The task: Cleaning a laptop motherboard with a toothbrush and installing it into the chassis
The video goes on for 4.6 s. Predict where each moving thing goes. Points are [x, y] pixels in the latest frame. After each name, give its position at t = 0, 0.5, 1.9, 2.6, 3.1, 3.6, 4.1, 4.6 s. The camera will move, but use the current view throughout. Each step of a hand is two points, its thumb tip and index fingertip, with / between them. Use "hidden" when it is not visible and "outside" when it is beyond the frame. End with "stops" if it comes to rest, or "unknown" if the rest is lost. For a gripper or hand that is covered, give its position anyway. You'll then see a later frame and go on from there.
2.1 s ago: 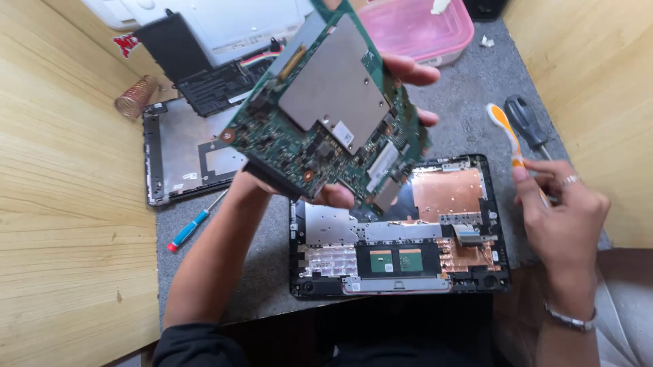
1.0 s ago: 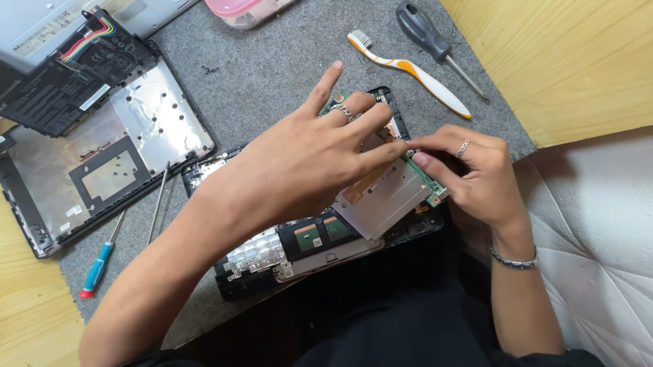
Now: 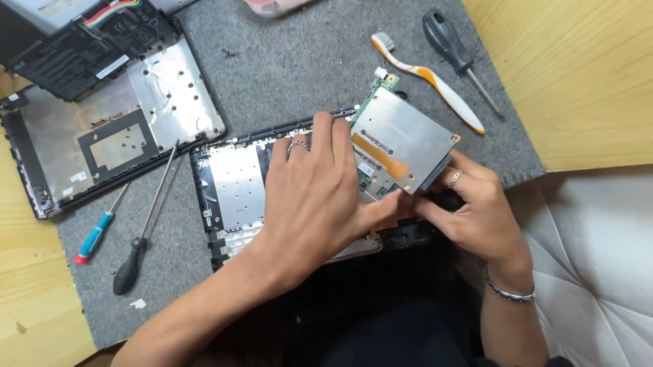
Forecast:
green laptop motherboard: [390, 148] [366, 129] [411, 137] [362, 144] [377, 147] [388, 152] [369, 150] [286, 159]
left hand: [407, 187]/[339, 147] [400, 162]/[356, 132] [426, 176]/[372, 133] [330, 155]/[355, 147] [344, 149]/[336, 182] [326, 179]/[347, 80] [327, 169]/[323, 95] [259, 179]/[245, 113]
right hand: [405, 196]/[420, 194] [398, 186]/[404, 184] [426, 175]/[432, 182] [402, 184]/[415, 187] [420, 178]/[416, 165] [432, 173]/[438, 173] [435, 168]/[424, 170] [450, 112]/[445, 107]

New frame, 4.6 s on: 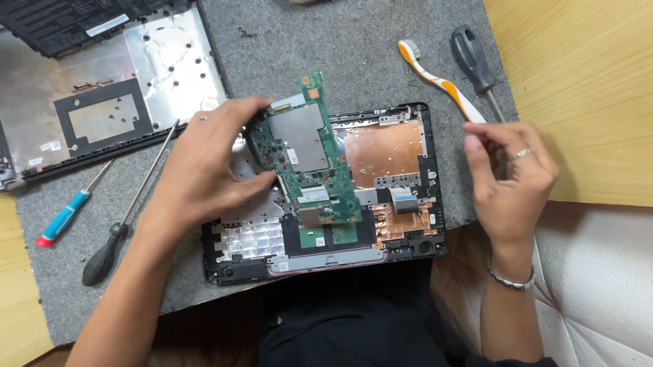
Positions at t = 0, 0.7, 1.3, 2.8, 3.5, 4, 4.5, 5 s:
green laptop motherboard: [302, 158] [303, 166] [304, 169] [307, 188] [306, 189] [308, 191] [309, 185] [313, 190]
orange and white toothbrush: [449, 89] [367, 171] [319, 163] [324, 130] [358, 130] [344, 137] [328, 162] [319, 150]
left hand: [268, 175]/[267, 104] [276, 188]/[275, 115] [280, 193]/[281, 119] [281, 202]/[275, 117] [277, 205]/[275, 112] [280, 206]/[276, 112] [283, 203]/[277, 112] [287, 206]/[281, 120]
right hand: [473, 133]/[468, 127] [395, 180]/[371, 160] [349, 155]/[326, 158] [357, 129]/[331, 129] [409, 119]/[364, 130] [384, 132]/[354, 135] [366, 158]/[341, 159] [361, 141]/[333, 147]

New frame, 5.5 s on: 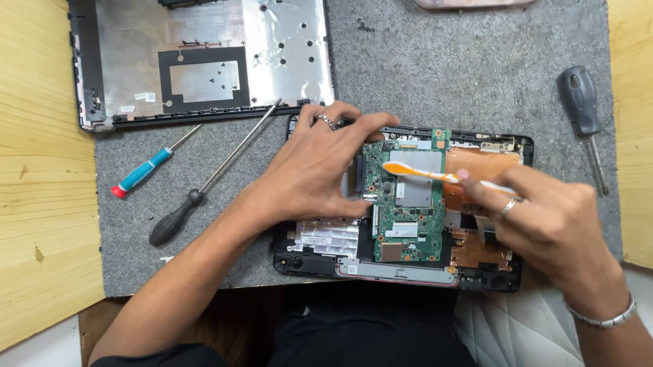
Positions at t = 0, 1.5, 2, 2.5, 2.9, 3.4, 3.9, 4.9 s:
orange and white toothbrush: [450, 178] [480, 221] [466, 219] [507, 207] [504, 205] [493, 207] [488, 174] [480, 169]
left hand: [367, 210]/[395, 123] [368, 206]/[389, 135] [367, 205]/[390, 135] [366, 206]/[389, 136] [366, 206]/[388, 135] [366, 202]/[390, 136] [364, 204]/[389, 134] [363, 210]/[393, 140]
right hand: [490, 180]/[457, 179] [522, 221]/[484, 214] [513, 222]/[473, 219] [531, 213]/[522, 213] [529, 216]/[513, 209] [522, 213]/[507, 210] [514, 180]/[499, 174] [516, 175]/[494, 169]

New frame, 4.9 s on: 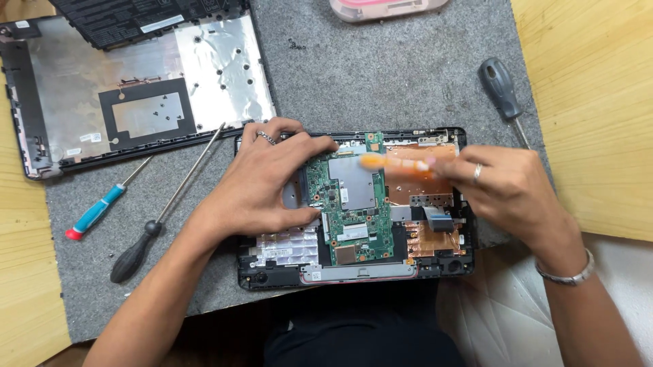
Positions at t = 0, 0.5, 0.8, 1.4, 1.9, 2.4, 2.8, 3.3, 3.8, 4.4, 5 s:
green laptop motherboard: [350, 201] [347, 203] [347, 203] [351, 202] [363, 212] [361, 209] [349, 193] [356, 192] stops
orange and white toothbrush: [420, 165] [432, 148] [409, 165] [466, 134] [458, 138] [469, 136] [436, 202] [450, 205] [403, 232] [424, 202] [402, 197]
left hand: [315, 218]/[333, 149] [312, 217]/[334, 148] [314, 217]/[334, 148] [315, 213]/[333, 148] [328, 213]/[342, 170] [326, 217]/[341, 169] [316, 208]/[328, 144] [320, 211]/[331, 145] [321, 211]/[326, 151] stops
right hand: [452, 167]/[432, 164] [452, 156]/[444, 152] [443, 164]/[414, 161] [470, 148]/[467, 134] [408, 182]/[421, 164] [405, 176]/[419, 159] [453, 211]/[451, 201] [469, 199]/[465, 206] [419, 238]/[410, 223] [444, 196]/[438, 204] [420, 186]/[420, 198]

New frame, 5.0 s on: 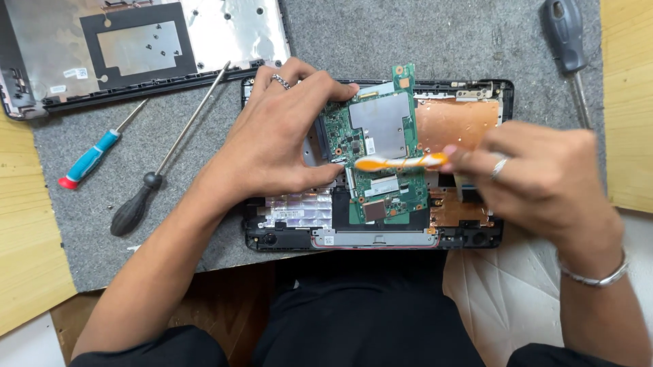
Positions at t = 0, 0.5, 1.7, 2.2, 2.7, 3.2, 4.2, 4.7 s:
orange and white toothbrush: [430, 160] [444, 159] [483, 195] [452, 211] [487, 205] [456, 194] [452, 158] [451, 156]
right hand: [453, 148]/[450, 162] [464, 152]/[465, 160] [499, 198]/[489, 187] [476, 208]/[462, 209] [507, 198]/[494, 198] [477, 186]/[467, 195] [467, 149]/[466, 156] [474, 149]/[468, 151]

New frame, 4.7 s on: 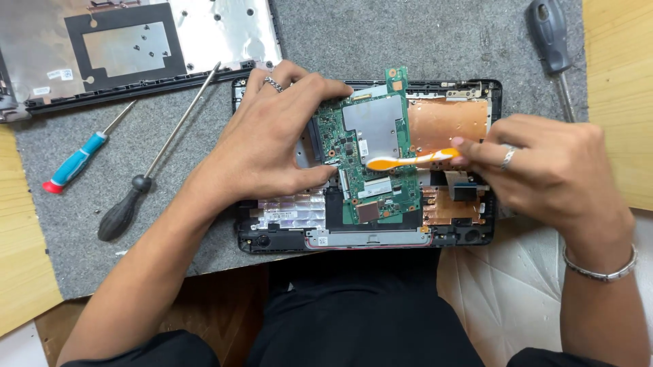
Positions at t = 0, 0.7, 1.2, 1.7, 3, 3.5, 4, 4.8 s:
green laptop motherboard: [370, 150] [369, 156] [369, 154] [368, 156] [399, 132] [418, 135] [431, 137] [464, 153]
orange and white toothbrush: [443, 155] [463, 187] [464, 146] [489, 100] [496, 190] [493, 195] [500, 207] [518, 212]
left hand: [330, 173]/[344, 97] [328, 177]/[348, 98] [330, 174]/[348, 97] [329, 175]/[346, 96] [351, 145]/[379, 54] [369, 146]/[403, 59] [381, 151]/[411, 67] [418, 164]/[449, 87]
right hand: [464, 148]/[458, 150] [490, 190]/[470, 180] [489, 146]/[484, 144] [501, 103]/[511, 103] [477, 213]/[485, 190] [479, 222]/[488, 204] [473, 228]/[475, 225] [490, 223]/[498, 221]

